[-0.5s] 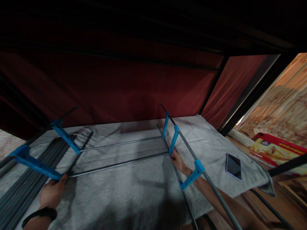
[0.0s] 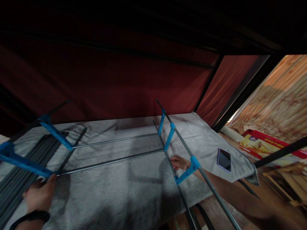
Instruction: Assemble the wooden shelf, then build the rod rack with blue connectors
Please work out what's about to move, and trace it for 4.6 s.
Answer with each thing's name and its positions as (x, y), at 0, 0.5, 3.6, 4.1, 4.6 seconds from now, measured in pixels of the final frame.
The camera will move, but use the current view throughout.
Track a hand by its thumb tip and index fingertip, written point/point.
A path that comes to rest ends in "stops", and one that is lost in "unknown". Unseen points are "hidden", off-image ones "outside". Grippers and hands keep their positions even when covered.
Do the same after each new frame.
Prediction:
metal rod rack with blue connectors: (120, 159) (119, 160) (118, 160) (114, 161) hidden
right hand: (173, 164)/(172, 163) (187, 195)/(184, 188) (167, 157)/(168, 163) unknown

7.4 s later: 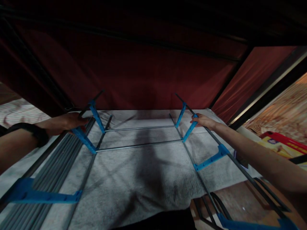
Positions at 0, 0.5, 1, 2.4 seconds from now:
left hand: (95, 117)/(85, 124) (94, 115)/(84, 125) (147, 126)/(146, 124) (136, 148)/(136, 148)
right hand: (192, 120)/(191, 118) (193, 120)/(191, 119) (168, 125)/(168, 121) unknown

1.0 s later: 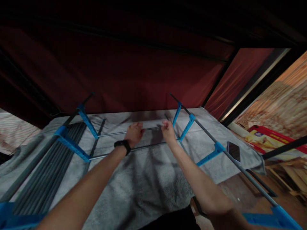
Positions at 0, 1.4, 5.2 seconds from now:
metal rod rack with blue connectors: (139, 148) (137, 148) (145, 161)
left hand: (143, 129)/(142, 127) (133, 152)/(133, 151) unknown

